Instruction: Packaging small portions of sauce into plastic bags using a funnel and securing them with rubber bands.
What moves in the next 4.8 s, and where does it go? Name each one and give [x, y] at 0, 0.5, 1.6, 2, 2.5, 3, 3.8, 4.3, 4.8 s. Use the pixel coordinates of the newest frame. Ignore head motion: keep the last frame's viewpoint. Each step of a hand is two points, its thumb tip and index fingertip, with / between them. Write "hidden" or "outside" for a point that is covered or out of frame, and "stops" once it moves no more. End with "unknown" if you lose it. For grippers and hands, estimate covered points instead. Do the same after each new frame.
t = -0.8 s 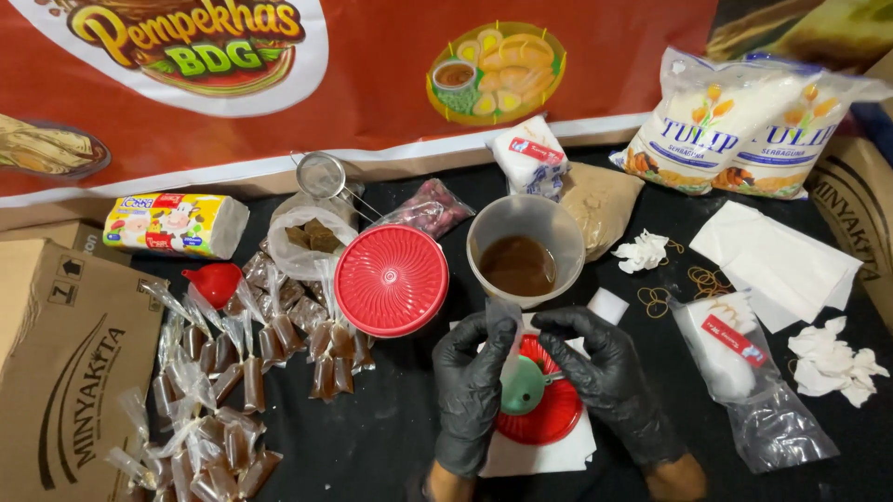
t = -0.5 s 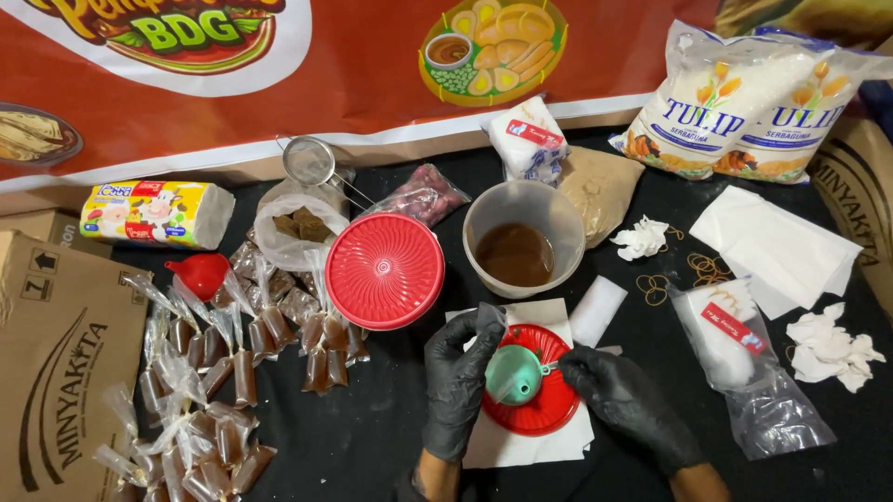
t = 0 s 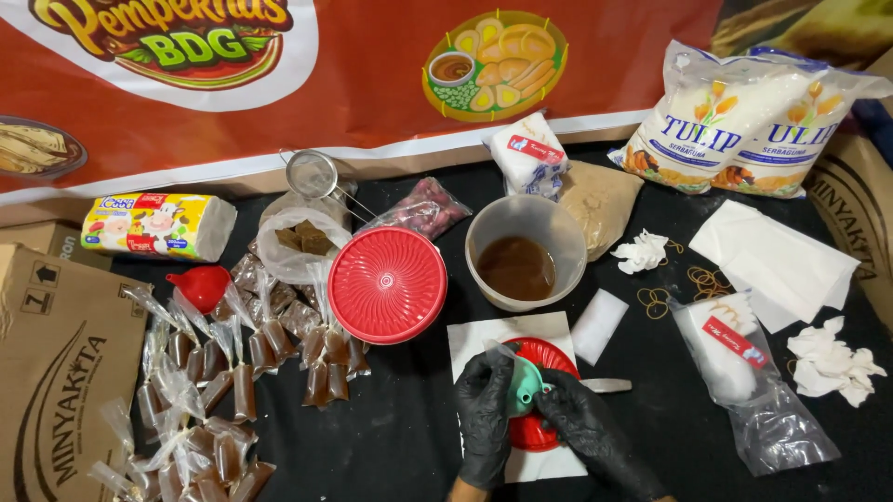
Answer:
mint green funnel: [520, 385] [527, 383] [614, 311] [618, 310] [618, 313] [602, 316] [620, 311] [611, 318] [572, 318]
small clear plastic bag: [498, 360] [496, 353] [522, 360] [525, 363] [526, 371] [526, 371] [535, 375] [535, 377] [526, 376]
left hand: [505, 360]/[510, 359] [501, 350]/[504, 346] [526, 362]/[523, 355] [537, 361]/[527, 356] [539, 368]/[532, 350] [536, 370]/[535, 355] [547, 381]/[538, 365] [552, 387]/[538, 370] [545, 369]/[545, 366]
right hand: [538, 398]/[536, 375] [550, 377]/[551, 376] [666, 342]/[673, 327] [669, 343]/[674, 326] [674, 344]/[682, 326] [649, 350]/[652, 331] [683, 341]/[690, 319] [661, 349]/[664, 332] [627, 353]/[602, 324]

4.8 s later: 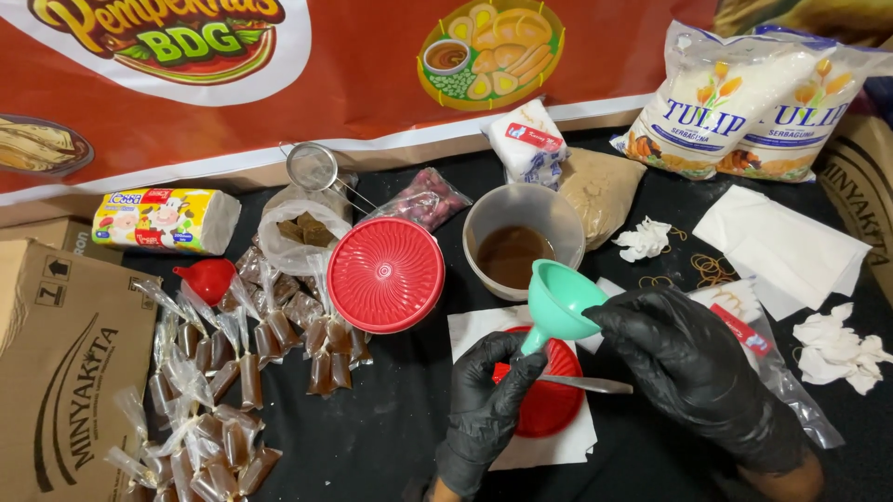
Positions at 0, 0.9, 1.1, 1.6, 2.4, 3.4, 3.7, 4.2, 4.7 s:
mint green funnel: [562, 303] [543, 296] [547, 294] [544, 293] [548, 287] [545, 294] [536, 294] [484, 275] [482, 265]
left hand: [540, 355]/[541, 353] [529, 349]/[535, 317] [529, 347]/[526, 335] [531, 342]/[537, 345] [528, 341]/[530, 304] [539, 343]/[545, 326] [536, 335]/[542, 318] [484, 309]/[494, 304] [477, 295]/[485, 302]
right hand: [620, 338]/[594, 309] [603, 321]/[574, 301] [607, 322]/[572, 304] [604, 320]/[571, 301] [596, 318]/[575, 296] [600, 317]/[567, 298] [582, 324]/[553, 306] [599, 365]/[596, 353] [620, 377]/[610, 371]

